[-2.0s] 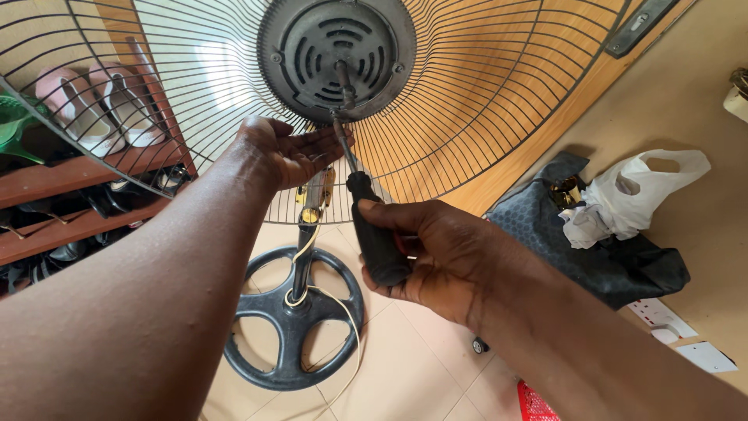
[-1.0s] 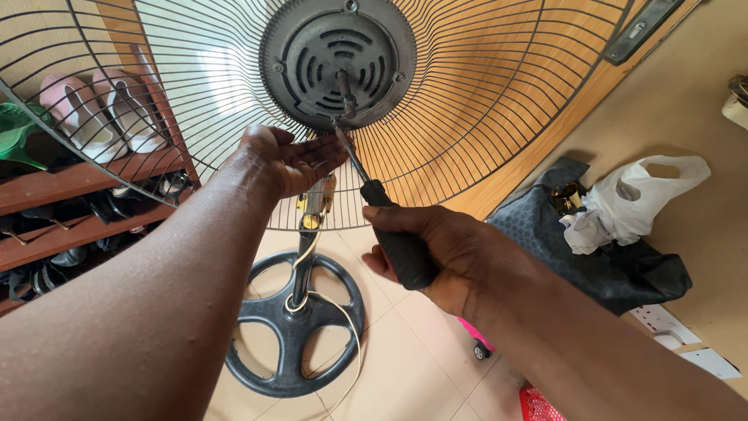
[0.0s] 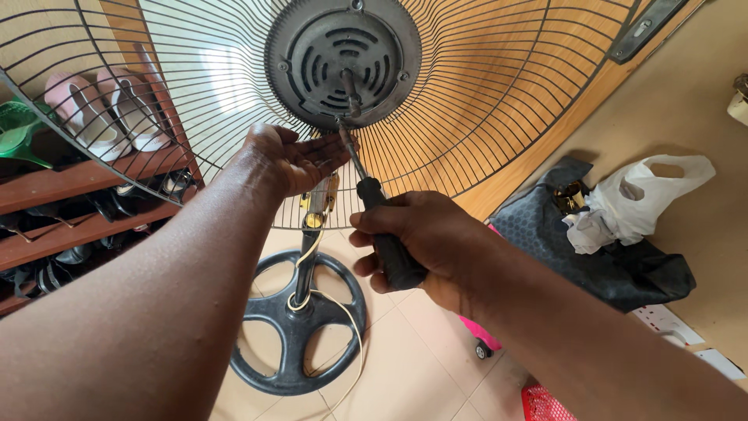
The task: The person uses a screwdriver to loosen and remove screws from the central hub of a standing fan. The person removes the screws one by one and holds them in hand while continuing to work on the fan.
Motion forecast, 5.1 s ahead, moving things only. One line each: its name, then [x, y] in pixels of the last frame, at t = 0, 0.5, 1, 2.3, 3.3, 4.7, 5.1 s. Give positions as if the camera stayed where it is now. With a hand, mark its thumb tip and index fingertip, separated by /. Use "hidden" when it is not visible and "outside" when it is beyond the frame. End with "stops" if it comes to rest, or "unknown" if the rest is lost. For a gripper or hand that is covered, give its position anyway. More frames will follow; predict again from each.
black and red screwdriver: [379, 210] [391, 212] [392, 211] [386, 204] [390, 208] [396, 199] [400, 202]
right hand: [362, 216]/[368, 228] [386, 212]/[387, 225] [383, 196]/[386, 220] [367, 200]/[371, 219] [404, 201]/[394, 221] [404, 182]/[382, 213] [388, 207]/[388, 221]

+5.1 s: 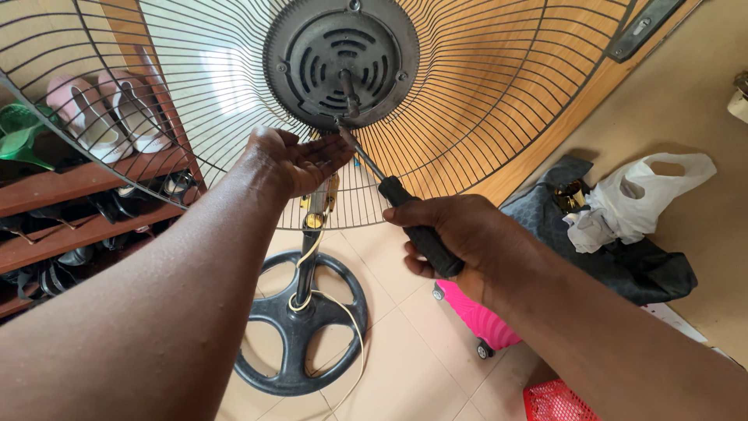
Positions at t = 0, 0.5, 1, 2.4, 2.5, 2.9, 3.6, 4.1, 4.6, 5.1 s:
black and red screwdriver: [402, 203] [398, 205] [394, 203] [386, 200] [389, 201] [394, 204] [398, 204] [388, 213] [405, 206] [396, 203]
right hand: [389, 208]/[390, 223] [406, 190]/[398, 214] [384, 199]/[388, 224] [374, 192]/[390, 217] [366, 204]/[383, 224] [402, 193]/[391, 213] [406, 195]/[386, 216] [380, 210]/[387, 235] [411, 199]/[404, 216] [399, 191]/[391, 226]

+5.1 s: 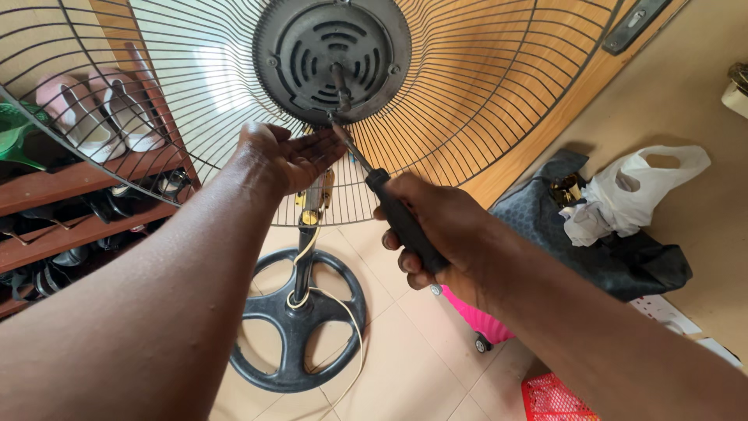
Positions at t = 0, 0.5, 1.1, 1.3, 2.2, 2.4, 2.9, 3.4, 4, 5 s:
black and red screwdriver: [389, 199] [396, 202] [398, 203] [401, 196] [376, 217] [377, 210] [383, 205] [375, 205] [377, 214] [374, 206]
left hand: [289, 138]/[326, 136] [291, 136]/[331, 135] [291, 139]/[328, 136] [290, 140]/[327, 136] [299, 121]/[339, 124] [299, 128]/[338, 128] [296, 127]/[338, 125] [297, 129]/[340, 126] stops
right hand: [392, 187]/[385, 222] [379, 215]/[388, 222] [403, 202]/[404, 224] [397, 214]/[409, 220] [394, 209]/[375, 231] [375, 201]/[373, 218] [389, 192]/[374, 211] [365, 197]/[378, 217] [367, 209]/[372, 226] [361, 199]/[371, 212]

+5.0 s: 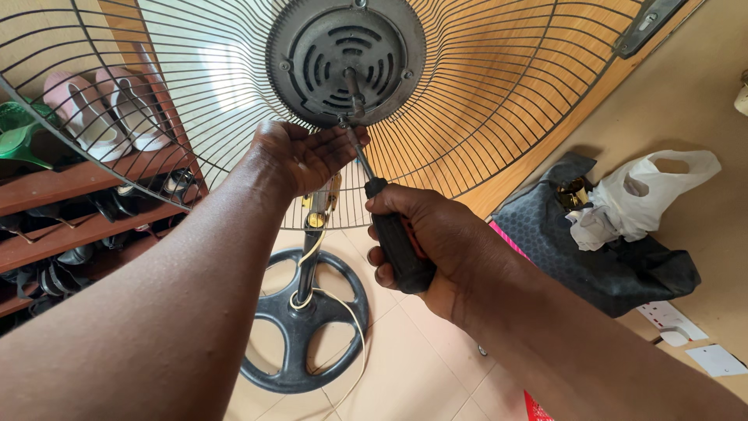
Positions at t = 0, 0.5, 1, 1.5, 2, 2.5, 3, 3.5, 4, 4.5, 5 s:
black and red screwdriver: [385, 209] [382, 207] [379, 204] [391, 210] [381, 211] [380, 210] [386, 212] [383, 215] [393, 209] [395, 210] [399, 204]
right hand: [372, 202]/[380, 214] [375, 188]/[380, 208] [367, 184]/[380, 210] [405, 197]/[386, 219] [362, 203]/[366, 220] [373, 202]/[381, 225] [394, 199]/[381, 227] [379, 199]/[376, 228] [374, 211]/[383, 227] [399, 210]/[390, 223] [417, 186]/[394, 225]

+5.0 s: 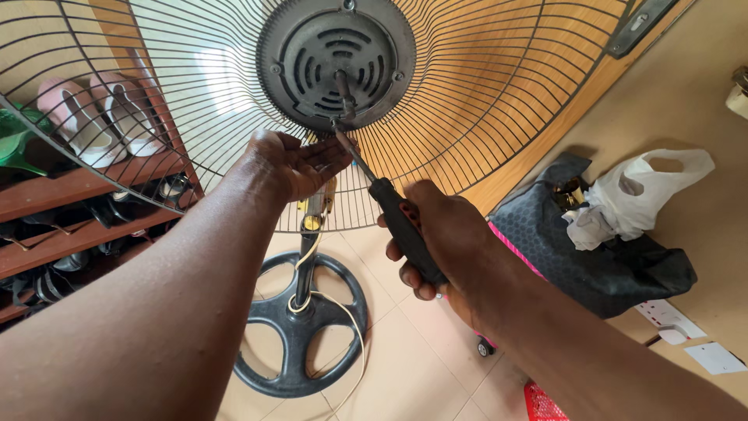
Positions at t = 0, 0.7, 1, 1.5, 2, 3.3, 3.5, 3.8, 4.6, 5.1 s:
right hand: [408, 189]/[385, 227] [403, 194]/[392, 224] [381, 217]/[391, 234] [404, 195]/[401, 220] [347, 217]/[367, 233] [390, 231]/[392, 231] [372, 244]/[386, 235] [404, 211]/[392, 232] [396, 204]/[385, 225] [383, 187]/[381, 217]

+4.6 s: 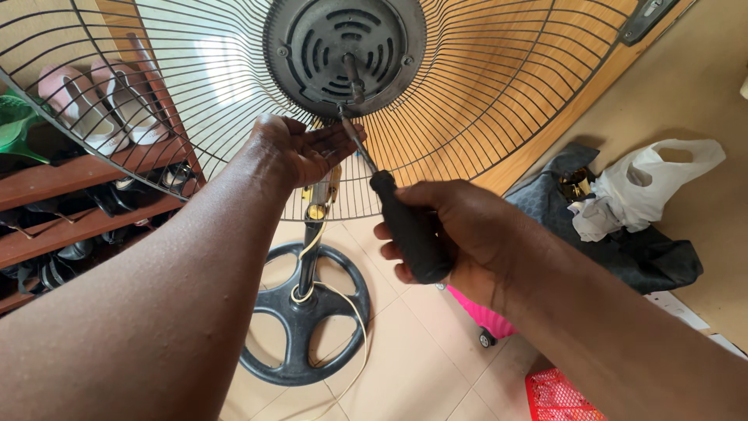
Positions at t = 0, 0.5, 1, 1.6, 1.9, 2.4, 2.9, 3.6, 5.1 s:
black and red screwdriver: [392, 200] [396, 198] [400, 200] [393, 209] [388, 209] [397, 201] [391, 204] [385, 204] [410, 209]
left hand: [304, 128]/[344, 125] [304, 131]/[342, 128] [300, 131]/[340, 128] [309, 112]/[352, 118] [313, 109]/[355, 117] [313, 112]/[355, 116] [315, 117]/[354, 116] [313, 106]/[357, 113] [326, 127]/[350, 126]
right hand: [404, 194]/[392, 215] [391, 176]/[389, 207] [390, 205]/[397, 213] [385, 238]/[399, 212] [389, 211]/[389, 219] [385, 214]/[393, 207] [386, 215]/[394, 221] [377, 205]/[381, 211] [398, 209]/[410, 217]

